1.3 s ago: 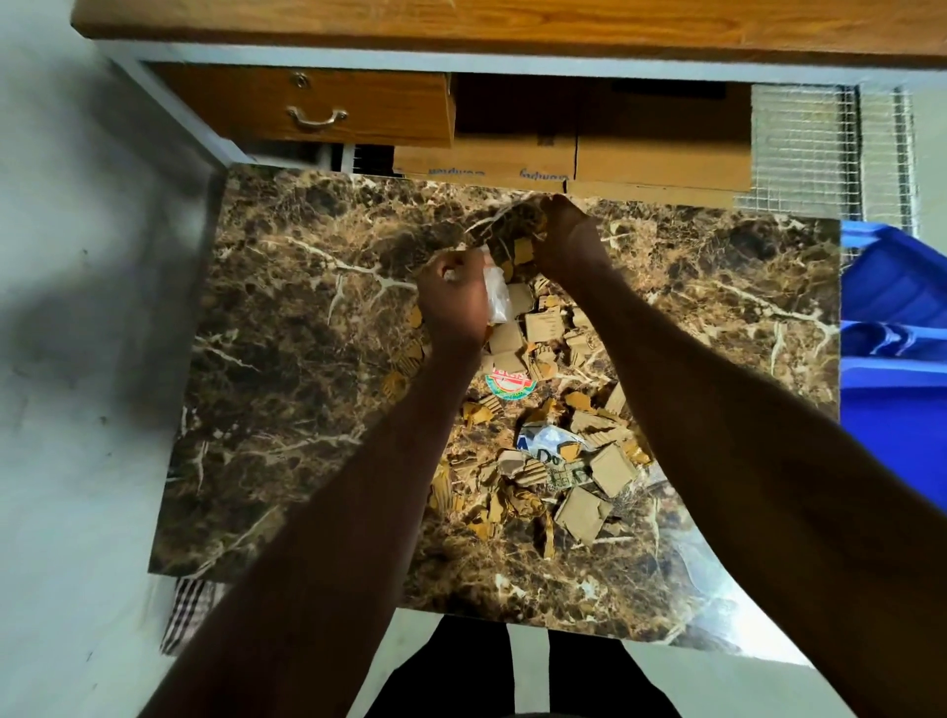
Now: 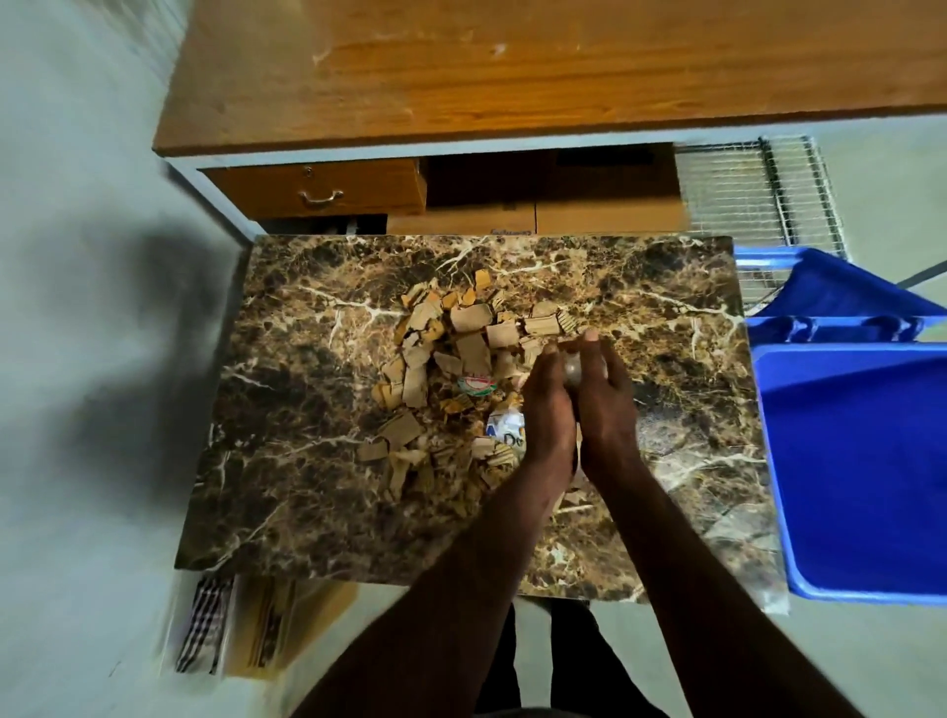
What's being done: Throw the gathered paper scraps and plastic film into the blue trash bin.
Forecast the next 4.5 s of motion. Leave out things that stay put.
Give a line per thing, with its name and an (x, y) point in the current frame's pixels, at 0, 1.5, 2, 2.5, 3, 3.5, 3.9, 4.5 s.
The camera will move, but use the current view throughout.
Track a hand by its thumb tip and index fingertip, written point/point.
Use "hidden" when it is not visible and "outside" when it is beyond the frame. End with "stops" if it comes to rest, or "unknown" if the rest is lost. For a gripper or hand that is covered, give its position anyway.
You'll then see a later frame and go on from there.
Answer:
crumpled clear plastic film with scraps: (573, 367) outside outside outside hidden hidden hidden hidden
left hand: (563, 347)/(586, 352) outside outside outside/(943, 491) (911, 452)/(897, 471) (768, 408)/(775, 403) (564, 420)/(570, 407) (452, 439)/(449, 437)
right hand: (599, 335)/(566, 344) outside outside outside outside (766, 423)/(764, 406) (575, 442)/(572, 431) (476, 444)/(468, 460)

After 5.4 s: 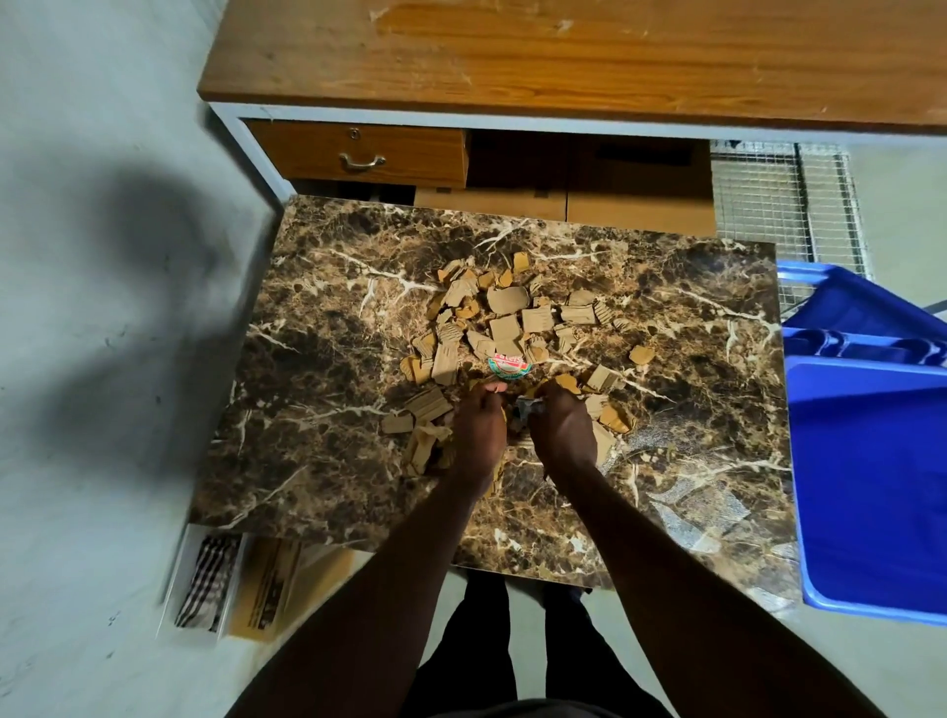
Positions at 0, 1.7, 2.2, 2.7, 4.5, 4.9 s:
blue and white printed paper scrap: (524, 410) (484, 355) hidden hidden hidden hidden
left hand: (495, 386)/(507, 385) (516, 364)/(520, 348) (530, 310)/(543, 322) (539, 324)/(542, 321) (803, 431)/(804, 429) (552, 398)/(548, 402)
right hand: (540, 408)/(539, 402) (540, 406)/(519, 380) (540, 317)/(509, 314) (557, 341)/(529, 358) (824, 436)/(814, 437) (624, 453)/(630, 460)

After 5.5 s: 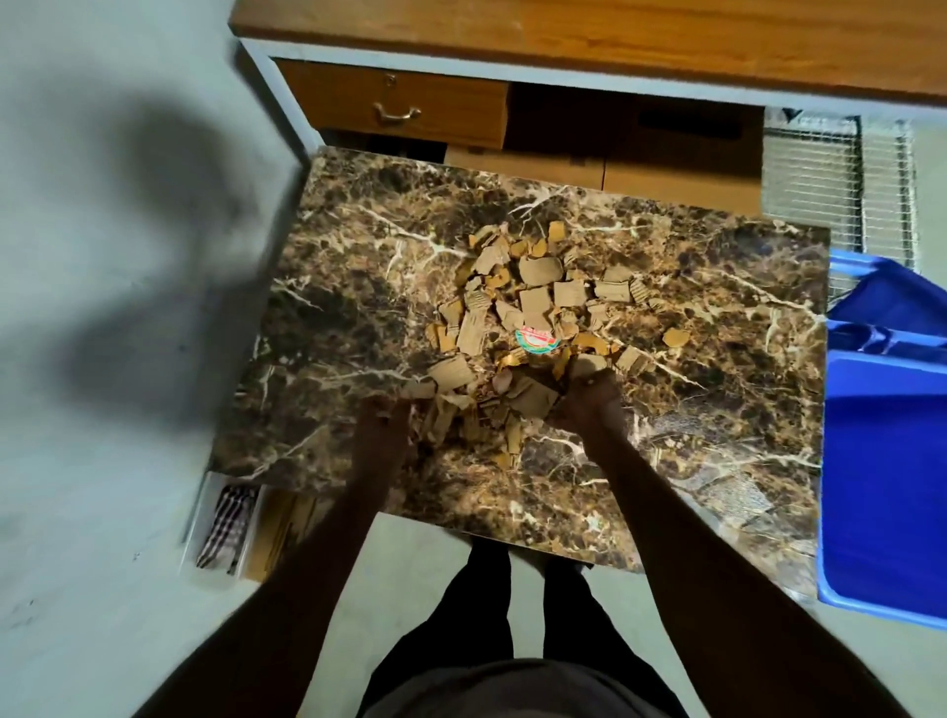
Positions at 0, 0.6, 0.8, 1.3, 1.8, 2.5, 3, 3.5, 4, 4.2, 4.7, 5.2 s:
handful of brown cardboard scraps: (496, 397) (510, 376) (518, 356) (531, 358) (534, 352) (539, 357) (607, 386) (723, 393) outside outside outside outside
left hand: (410, 398)/(397, 404) (470, 360)/(455, 366) (494, 343)/(475, 345) (463, 312)/(445, 292) (515, 325)/(506, 301) (526, 338)/(523, 318) (620, 332)/(632, 344) (763, 345)/(766, 333) outside outside outside outside
right hand: (564, 368)/(581, 382) (527, 392)/(539, 411) (551, 369)/(561, 382) (616, 346)/(644, 340) (553, 334)/(555, 321) (553, 342)/(538, 332) (640, 351)/(612, 341) (789, 361)/(740, 349) outside outside outside outside

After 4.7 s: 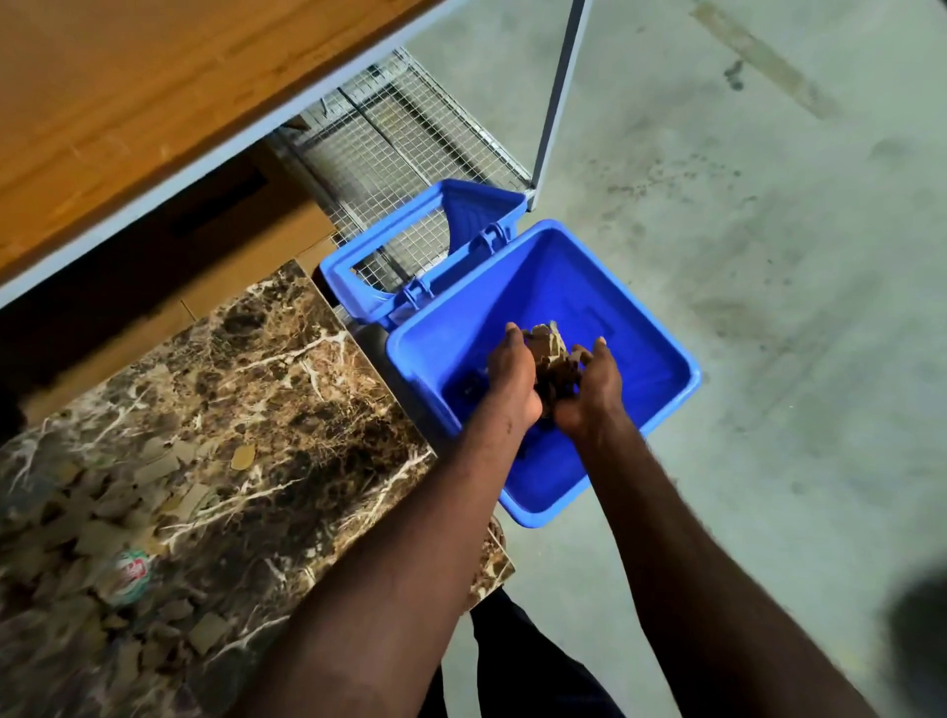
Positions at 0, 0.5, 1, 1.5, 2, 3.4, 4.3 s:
handful of brown cardboard scraps: (553, 363) (525, 386) hidden hidden hidden hidden hidden
handful of brown cardboard scraps: (111, 506) (111, 506) (111, 506) (111, 506) (113, 516) (104, 553) (234, 449)
left hand: (514, 325)/(540, 335) (487, 338)/(503, 343) (376, 387)/(379, 383) (67, 549)/(55, 533) outside (39, 567)/(42, 553) (194, 468)/(194, 435)
right hand: (591, 342)/(565, 350) (581, 341)/(556, 352) (381, 387)/(371, 387) (198, 479)/(215, 431) (91, 493)/(120, 445) (54, 566)/(38, 570) (206, 462)/(185, 452)

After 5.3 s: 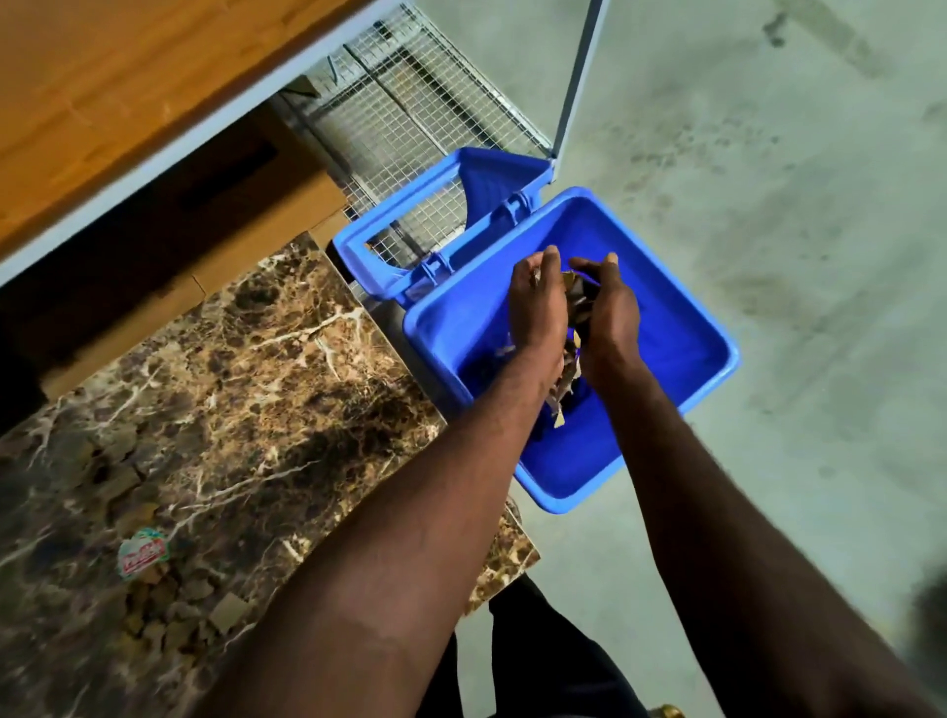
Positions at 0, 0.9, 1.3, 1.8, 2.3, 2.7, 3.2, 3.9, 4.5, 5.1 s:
handful of brown cardboard scraps: (175, 610) (175, 610) (175, 610) (175, 610) (106, 460) (145, 500) (193, 603) (160, 606) (143, 613) (87, 586)
left hand: (551, 250)/(558, 264) (431, 320)/(438, 318) (177, 450)/(183, 439) (46, 533)/(40, 526) (60, 509)/(34, 459) (94, 545)/(76, 499) (107, 629)/(93, 589) (87, 654)/(84, 615) (75, 627)/(70, 599) (10, 587)/(56, 553)
right hand: (605, 258)/(563, 269) (480, 292)/(456, 314) (234, 414)/(244, 437) (119, 478)/(124, 468) (85, 462)/(64, 442) (103, 531)/(94, 495) (138, 607)/(131, 578) (110, 624)/(103, 609) (67, 632)/(59, 617) (28, 593)/(25, 583)

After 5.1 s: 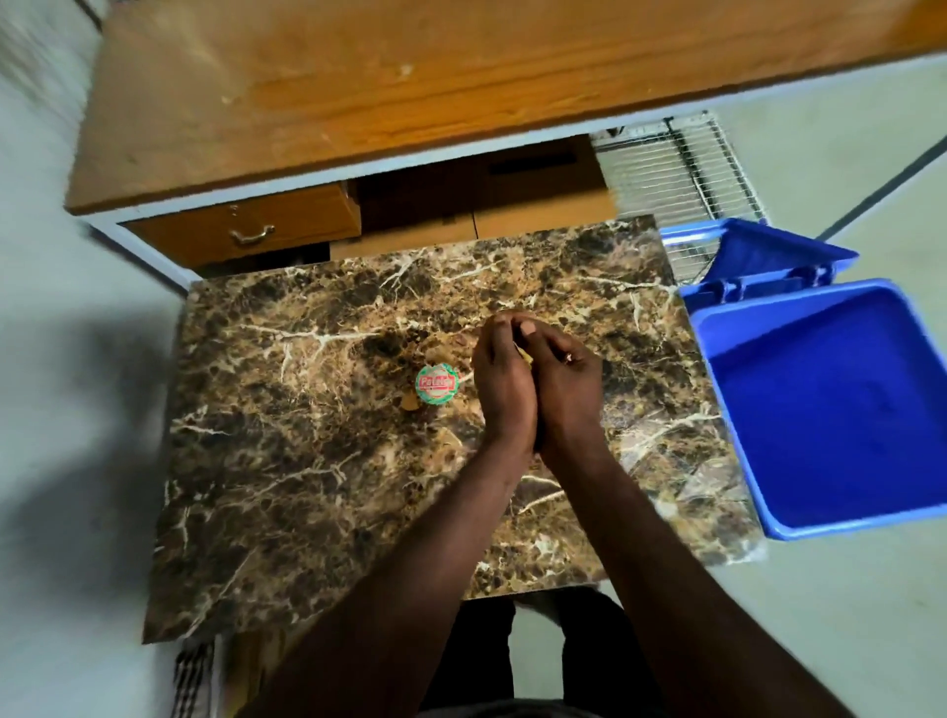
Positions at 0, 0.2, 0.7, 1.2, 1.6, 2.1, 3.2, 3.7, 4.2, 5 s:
handful of brown cardboard scraps: (528, 355) (642, 340) (890, 372) (902, 391) (847, 406) hidden hidden hidden hidden hidden
square tan cardboard scrap: (493, 444) (493, 444) (493, 444) (493, 444) (493, 444) (493, 444) (474, 434) (404, 396) hidden hidden
small orange cardboard scrap: (410, 401) (410, 401) (410, 401) (410, 401) (410, 401) (410, 401) (410, 401) (390, 410) (403, 407) (472, 418)
left hand: (505, 325)/(534, 321) (609, 301)/(649, 320) (865, 331)/(905, 344) (870, 332)/(897, 357) (838, 332)/(828, 345) (690, 342)/(686, 331) (444, 502)/(439, 488) (382, 405)/(390, 412) (401, 404)/(404, 407) (471, 427)/(467, 400)
right hand: (527, 332)/(515, 327) (664, 320)/(622, 319) (910, 368)/(885, 347) outside/(944, 387) outside/(914, 370) (698, 343)/(688, 344) (466, 438)/(467, 430) (393, 389)/(384, 391) (400, 401)/(402, 409) (485, 405)/(469, 414)

